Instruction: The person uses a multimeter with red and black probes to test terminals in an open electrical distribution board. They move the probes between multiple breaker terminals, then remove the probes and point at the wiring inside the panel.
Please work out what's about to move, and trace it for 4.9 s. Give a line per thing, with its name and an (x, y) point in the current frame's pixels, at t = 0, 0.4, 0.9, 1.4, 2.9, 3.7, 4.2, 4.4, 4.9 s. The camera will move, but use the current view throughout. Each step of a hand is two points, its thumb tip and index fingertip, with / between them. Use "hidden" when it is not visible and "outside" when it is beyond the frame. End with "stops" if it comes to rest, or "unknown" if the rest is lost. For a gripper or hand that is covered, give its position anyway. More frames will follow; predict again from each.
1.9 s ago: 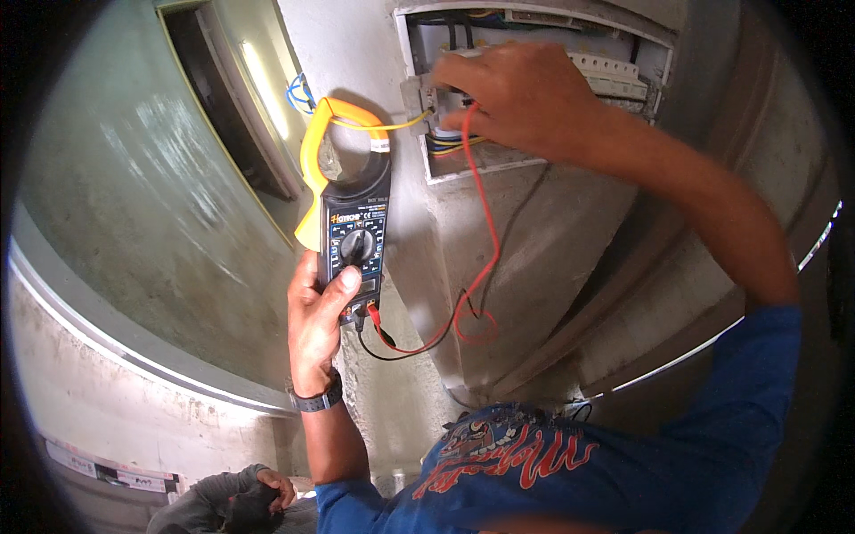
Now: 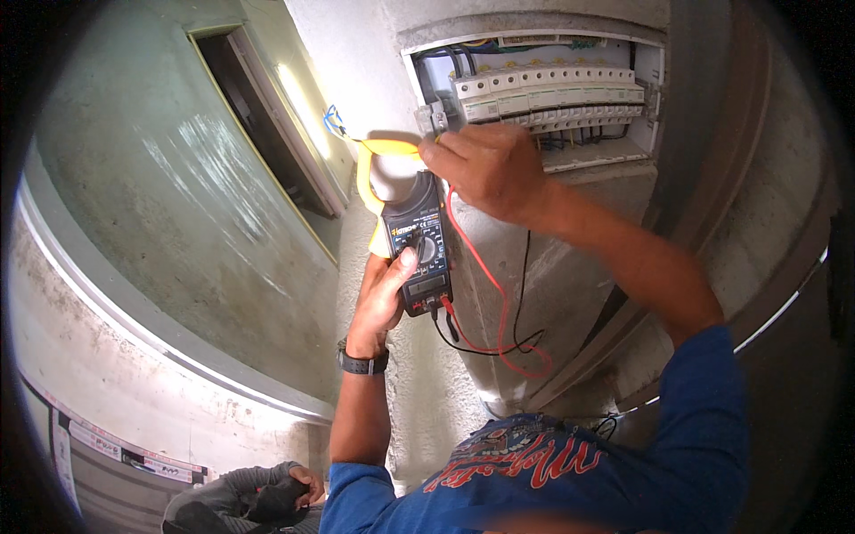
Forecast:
black clamp multimeter with yellow jaws: (412, 230) (400, 227) (394, 223) (406, 235) (390, 226) (365, 264) (355, 277) (360, 280) (366, 296)
red and black test probes with leads: (452, 190) (446, 191) (464, 136) (468, 160) (448, 137) (387, 231) (403, 233) (411, 231) (412, 254)
loose yellow wire: (385, 150) (385, 154) (384, 149) (393, 168) (375, 156) (355, 175) (348, 188) (351, 191) (357, 203)
left hand: (416, 252)/(422, 222) (406, 242)/(404, 219) (404, 243)/(402, 221) (415, 259)/(410, 224) (392, 246)/(405, 235) (371, 281)/(365, 247) (357, 299)/(361, 273) (362, 305)/(365, 281) (377, 318)/(376, 297)
right hand: (438, 165)/(437, 153) (425, 181)/(431, 161) (413, 140)/(419, 162) (427, 162)/(431, 170) (415, 149)/(417, 162) (361, 225)/(363, 222) (379, 227)/(389, 236) (387, 230)/(401, 229) (380, 256)/(385, 259)

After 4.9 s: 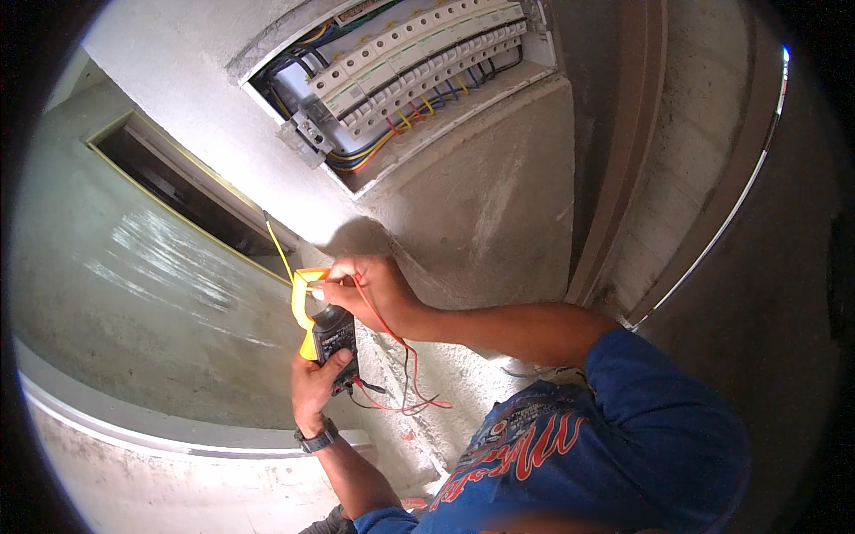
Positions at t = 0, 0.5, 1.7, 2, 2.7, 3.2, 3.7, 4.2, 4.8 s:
black clamp multimeter with yellow jaws: (329, 334) (381, 379) (494, 365) (512, 355) (579, 303) (579, 300) (592, 286) (594, 288) (599, 281)
red and black test probes with leads: (351, 276) (418, 370) (532, 341) (552, 322) (618, 258) (617, 251) (625, 242) stops
loose yellow wire: (278, 248) (195, 170) hidden hidden hidden hidden hidden hidden hidden
left hand: (348, 351)/(339, 330) (398, 403)/(388, 378) (480, 399)/(503, 362) (479, 395)/(510, 353) (530, 435)/(537, 438) (530, 428)/(530, 422) (474, 343)/(465, 337) (459, 237)/(418, 221) (474, 166)/(383, 153)
right hand: (320, 293)/(327, 292) (387, 381)/(381, 372) (497, 367)/(488, 345) (515, 349)/(503, 334) (593, 286)/(569, 276) (598, 276)/(570, 276) (608, 268)/(579, 263) (609, 271)/(584, 264) (613, 268)/(588, 262)

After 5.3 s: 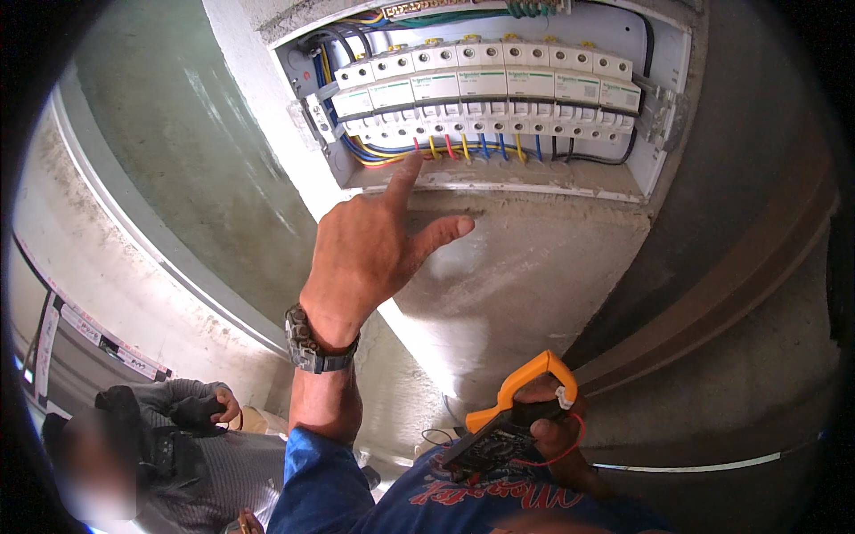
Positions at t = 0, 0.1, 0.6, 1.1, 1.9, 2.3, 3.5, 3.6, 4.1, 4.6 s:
black clamp multimeter with yellow jaws: (513, 425) (514, 421) (507, 422) (506, 420) (504, 421) (506, 420) (504, 422) (503, 421) (500, 417) (490, 420)
left hand: (462, 232)/(406, 155) (464, 232)/(408, 157) (455, 229)/(404, 162) (453, 216)/(418, 164) (451, 203)/(428, 158) (451, 204)/(424, 157) (516, 234)/(500, 154) (519, 234)/(507, 153) (534, 233)/(518, 153) (530, 239)/(527, 153)
right hand: (534, 428)/(522, 395) (536, 424)/(523, 393) (527, 427)/(517, 397) (527, 429)/(516, 398) (522, 427)/(514, 398) (523, 429)/(516, 399) (521, 435)/(512, 400) (521, 434)/(515, 399) (519, 433)/(509, 398) (507, 434)/(498, 398)

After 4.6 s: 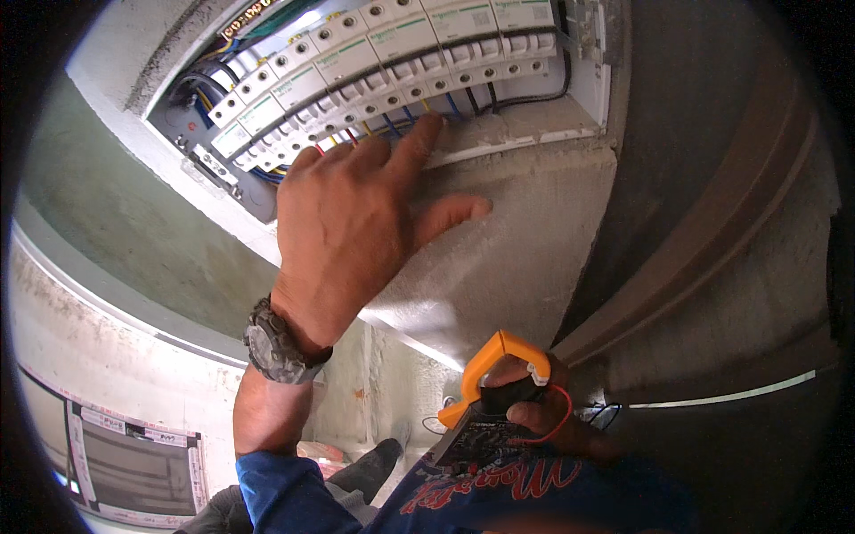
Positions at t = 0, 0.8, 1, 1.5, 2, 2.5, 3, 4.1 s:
black clamp multimeter with yellow jaws: (486, 406) (495, 404) (493, 405) (493, 406) (484, 412) (492, 402) (469, 403) (475, 408)
red and black test probes with leads: (558, 390) (566, 387) (565, 387) (565, 385) (556, 392) (561, 383) (539, 377) (547, 387)
left hand: (464, 212)/(431, 121) (449, 195)/(420, 116) (445, 197)/(418, 115) (455, 196)/(422, 113) (452, 200)/(409, 129) (381, 395)/(370, 327) (447, 452)/(443, 452) (291, 217)/(324, 153)
right hand: (506, 417)/(490, 381) (515, 415)/(499, 378) (511, 415)/(498, 377) (515, 417)/(498, 380) (503, 424)/(488, 386) (511, 413)/(493, 377) (488, 411)/(469, 378) (496, 418)/(478, 385)

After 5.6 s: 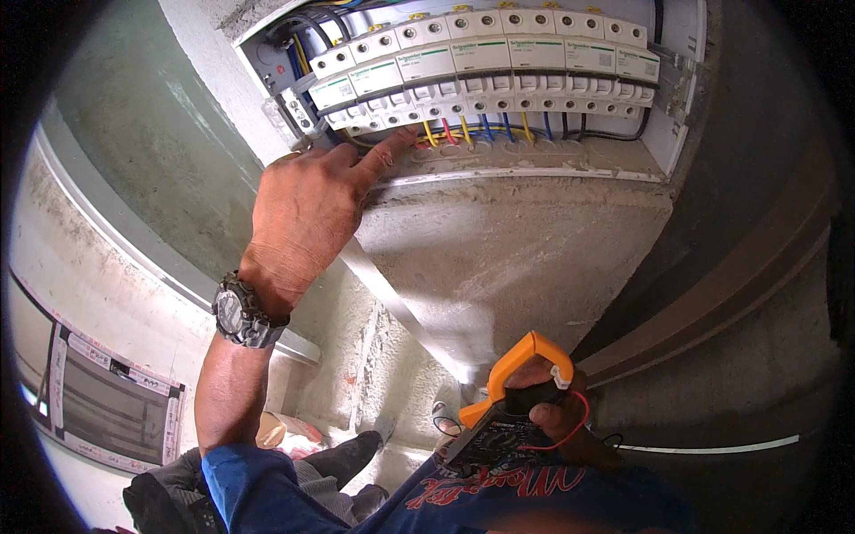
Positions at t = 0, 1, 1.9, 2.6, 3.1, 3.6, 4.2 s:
black clamp multimeter with yellow jaws: (509, 407) (512, 407) (517, 407) (520, 406) (495, 415) (489, 428) (457, 429)
red and black test probes with leads: (577, 395) (577, 392) (582, 392) (585, 394) (571, 396) (560, 402) (515, 403)
left hand: (369, 177)/(412, 131) (389, 181)/(432, 131) (376, 179)/(434, 130) (393, 276)/(404, 222) (434, 439)/(421, 428) (441, 449)/(438, 450) (406, 469)/(432, 440)
right hand: (531, 415)/(516, 382) (533, 412)/(519, 380) (539, 411)/(523, 380) (541, 413)/(522, 377) (521, 420)/(502, 386) (507, 433)/(490, 401) (462, 430)/(451, 402)

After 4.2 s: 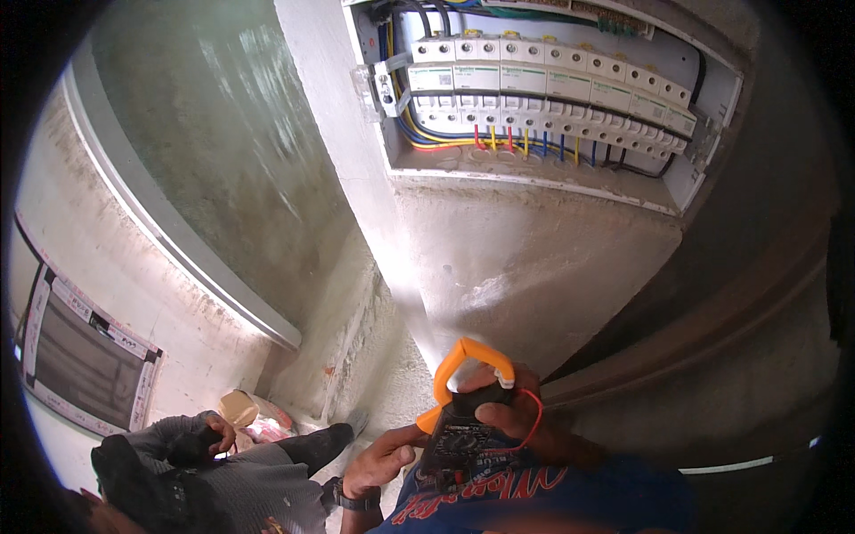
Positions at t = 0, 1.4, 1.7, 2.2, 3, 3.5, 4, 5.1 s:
black clamp multimeter with yellow jaws: (464, 415) (355, 426) (379, 424) (356, 420) (387, 372) (437, 371) (432, 353) (318, 311)
red and black test probes with leads: (526, 392) (401, 414) (413, 410) (386, 396) (436, 369) (501, 375) (493, 366) (493, 353)
left hand: (409, 453)/(429, 428) (324, 462)/(362, 432) (349, 458)/(376, 432) (340, 456)/(366, 432) (413, 413)/(346, 358) (322, 270)/(313, 243) (335, 72)/(331, 53) (305, 340)/(339, 319)
right hand: (477, 414)/(465, 388) (349, 432)/(349, 405) (386, 429)/(364, 401) (358, 416)/(348, 395) (384, 385)/(384, 352) (449, 392)/(442, 356) (434, 372)/(436, 330) (444, 338)/(448, 324)

